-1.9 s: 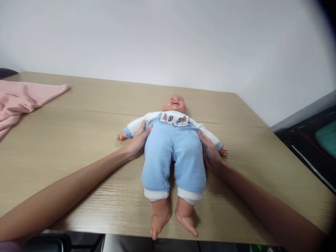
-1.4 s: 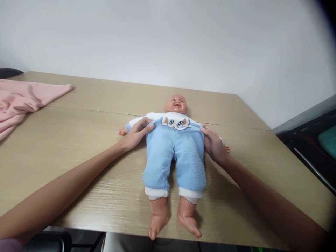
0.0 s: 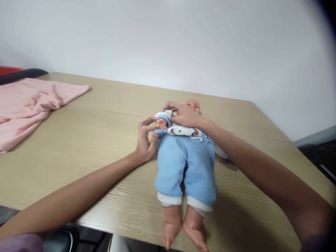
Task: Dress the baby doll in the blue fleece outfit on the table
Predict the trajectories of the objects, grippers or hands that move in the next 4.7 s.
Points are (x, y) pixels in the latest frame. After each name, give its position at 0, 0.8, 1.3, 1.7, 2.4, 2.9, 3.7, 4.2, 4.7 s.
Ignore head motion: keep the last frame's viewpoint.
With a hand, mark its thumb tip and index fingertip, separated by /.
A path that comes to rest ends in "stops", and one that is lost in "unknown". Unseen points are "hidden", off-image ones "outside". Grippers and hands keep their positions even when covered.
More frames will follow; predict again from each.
blue fleece overalls: (186, 158) (183, 158) (180, 157) (182, 157) (181, 161) (182, 161) (179, 161) stops
left hand: (156, 133)/(158, 129) (160, 119)/(157, 121) (169, 116)/(165, 118) unknown
right hand: (169, 118)/(163, 115) (173, 119)/(176, 121) (177, 117)/(182, 120) (183, 120)/(187, 122) (227, 158)/(229, 147) (222, 130)/(223, 122) (214, 132)/(214, 138) unknown

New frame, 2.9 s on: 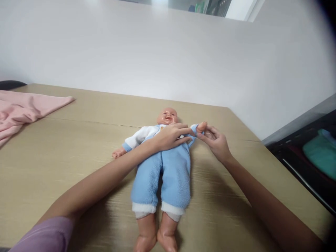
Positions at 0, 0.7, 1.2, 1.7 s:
left hand: (192, 140)/(194, 138) (188, 136)/(181, 134) (180, 129)/(181, 124) (177, 128)/(181, 126)
right hand: (197, 136)/(198, 128) (193, 138)/(194, 144) unknown

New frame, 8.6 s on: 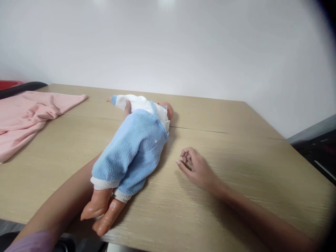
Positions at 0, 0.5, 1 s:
right hand: (179, 161)/(182, 158) (185, 164)/(186, 166) (186, 161)/(186, 157)

